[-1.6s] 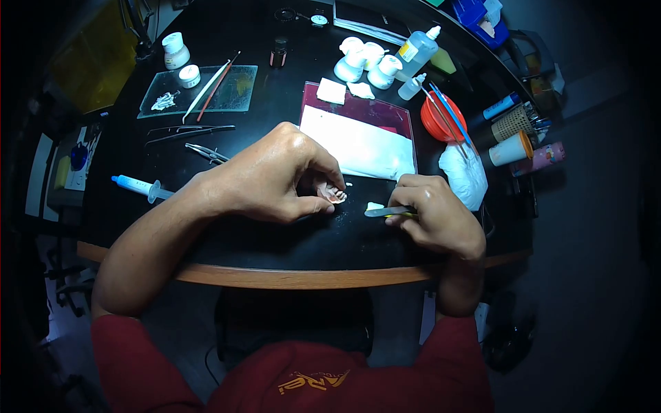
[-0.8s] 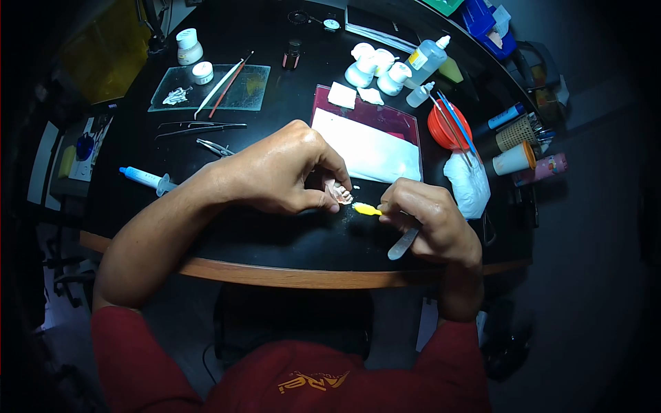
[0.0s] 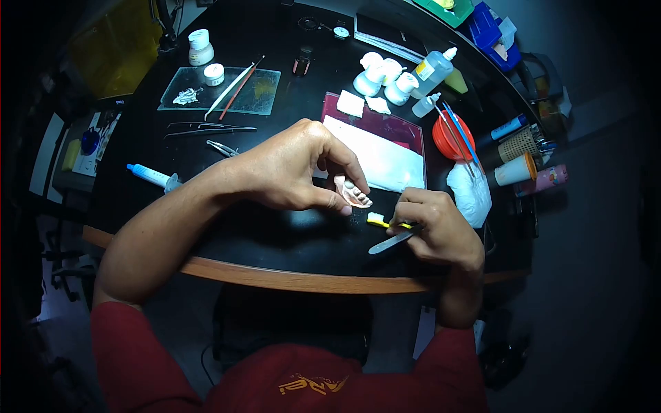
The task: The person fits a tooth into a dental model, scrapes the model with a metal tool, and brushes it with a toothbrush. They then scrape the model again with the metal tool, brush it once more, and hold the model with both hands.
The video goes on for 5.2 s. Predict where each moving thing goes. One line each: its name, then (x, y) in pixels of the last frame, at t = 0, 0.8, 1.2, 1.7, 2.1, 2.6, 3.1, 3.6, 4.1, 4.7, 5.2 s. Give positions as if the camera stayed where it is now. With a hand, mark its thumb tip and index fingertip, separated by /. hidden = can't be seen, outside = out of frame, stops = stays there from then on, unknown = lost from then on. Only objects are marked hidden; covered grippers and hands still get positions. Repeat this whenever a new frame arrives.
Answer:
pink dental model: (353, 193) (367, 174) (365, 162) (366, 163) (371, 173) (372, 178) (371, 182) (374, 186) stops
metal scalpel tool: (398, 240) (446, 230) (445, 232) (443, 230) (457, 209) (427, 227) (434, 225) (433, 228) (436, 227) stops
left hand: (348, 217)/(360, 193) (370, 199)/(376, 168) (370, 185)/(375, 153) (375, 187)/(379, 152) (370, 194)/(380, 163) (369, 196)/(382, 168) (370, 196)/(379, 172) (371, 203)/(381, 176) (373, 203)/(383, 177) (373, 207)/(385, 177) (374, 206)/(388, 176)
right hand: (398, 232)/(402, 225) (470, 238)/(408, 214) (460, 239)/(409, 215) (469, 244)/(410, 213) (484, 235)/(439, 191) (393, 213)/(412, 198) (403, 204)/(419, 204) (403, 207)/(419, 211) (404, 204)/(423, 211) (408, 203)/(428, 211) (409, 203)/(428, 209)

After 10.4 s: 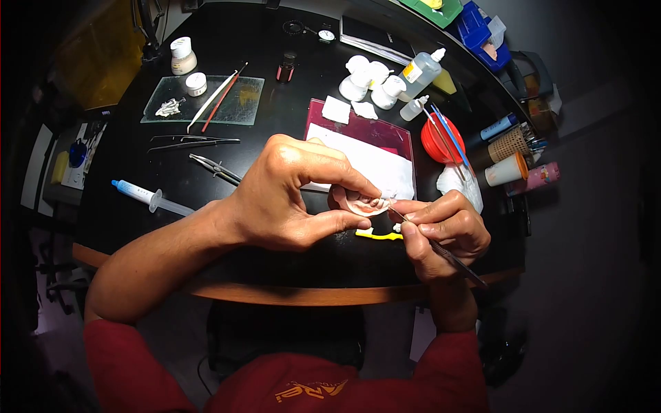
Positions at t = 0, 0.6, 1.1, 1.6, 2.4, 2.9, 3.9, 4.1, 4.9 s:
pink dental model: (366, 204) (365, 207) (366, 204) (367, 205) (363, 203) (363, 199) (337, 211) (337, 207) (329, 213)
metal scalpel tool: (436, 246) (430, 248) (435, 247) (437, 246) (427, 250) (431, 249) (400, 248) (403, 248) (374, 254)
yellow toothbrush: (393, 236) (393, 236) (393, 236) (393, 236) (393, 236) (393, 236) (366, 225) (376, 225) (367, 235)
left hand: (360, 226)/(374, 196) (362, 229)/(375, 196) (362, 226)/(377, 196) (361, 227)/(376, 196) (360, 223)/(373, 193) (358, 221)/(368, 193) (336, 226)/(344, 208) (337, 229)/(343, 206) (323, 223)/(333, 212)
right hand: (401, 228)/(421, 230) (396, 226)/(415, 229) (400, 226)/(419, 231) (401, 228)/(422, 230) (394, 228)/(412, 229) (402, 228)/(415, 232) (378, 235)/(380, 230) (390, 233)/(390, 228) (380, 255)/(378, 242)

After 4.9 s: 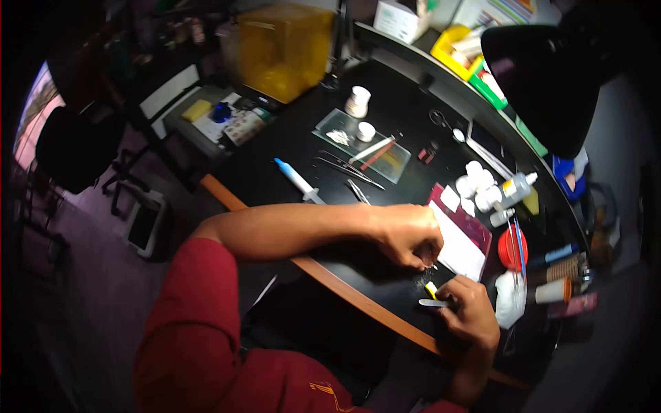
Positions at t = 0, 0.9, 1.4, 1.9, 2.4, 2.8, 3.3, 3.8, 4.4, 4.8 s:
pink dental model: (426, 262) (391, 275) (393, 289) (417, 307) (407, 311) (407, 314) (366, 381) outside outside outside
metal scalpel tool: (438, 304) (425, 315) (423, 316) (425, 320) (427, 324) stops
yellow toothbrush: (435, 294) (451, 318) stops
left hand: (419, 266)/(428, 262) (391, 285)/(396, 273) (389, 304)/(397, 287) (408, 323)/(418, 304) (399, 322)/(410, 303) (397, 329)/(404, 311) (361, 383)/(367, 375) outside outside outside
right hand: (440, 308)/(444, 297) (436, 294)/(446, 295) (440, 318)/(448, 324) (425, 310)/(429, 299) (410, 320)/(415, 309) (412, 318)/(416, 311) (375, 386)/(379, 381) outside outside outside

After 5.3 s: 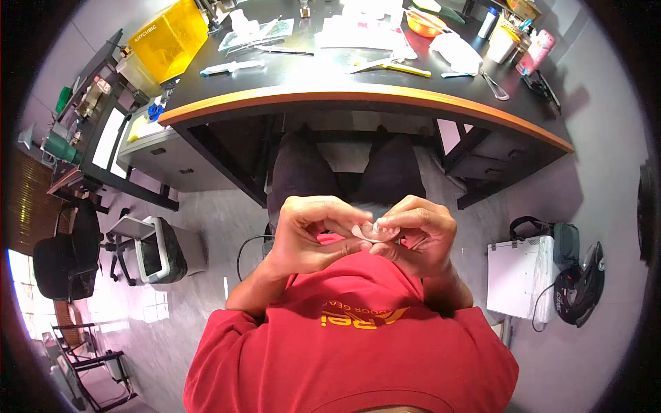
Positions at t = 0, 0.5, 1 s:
left hand: (364, 249)/(368, 210) (365, 250)/(365, 225) (367, 249)/(366, 221)

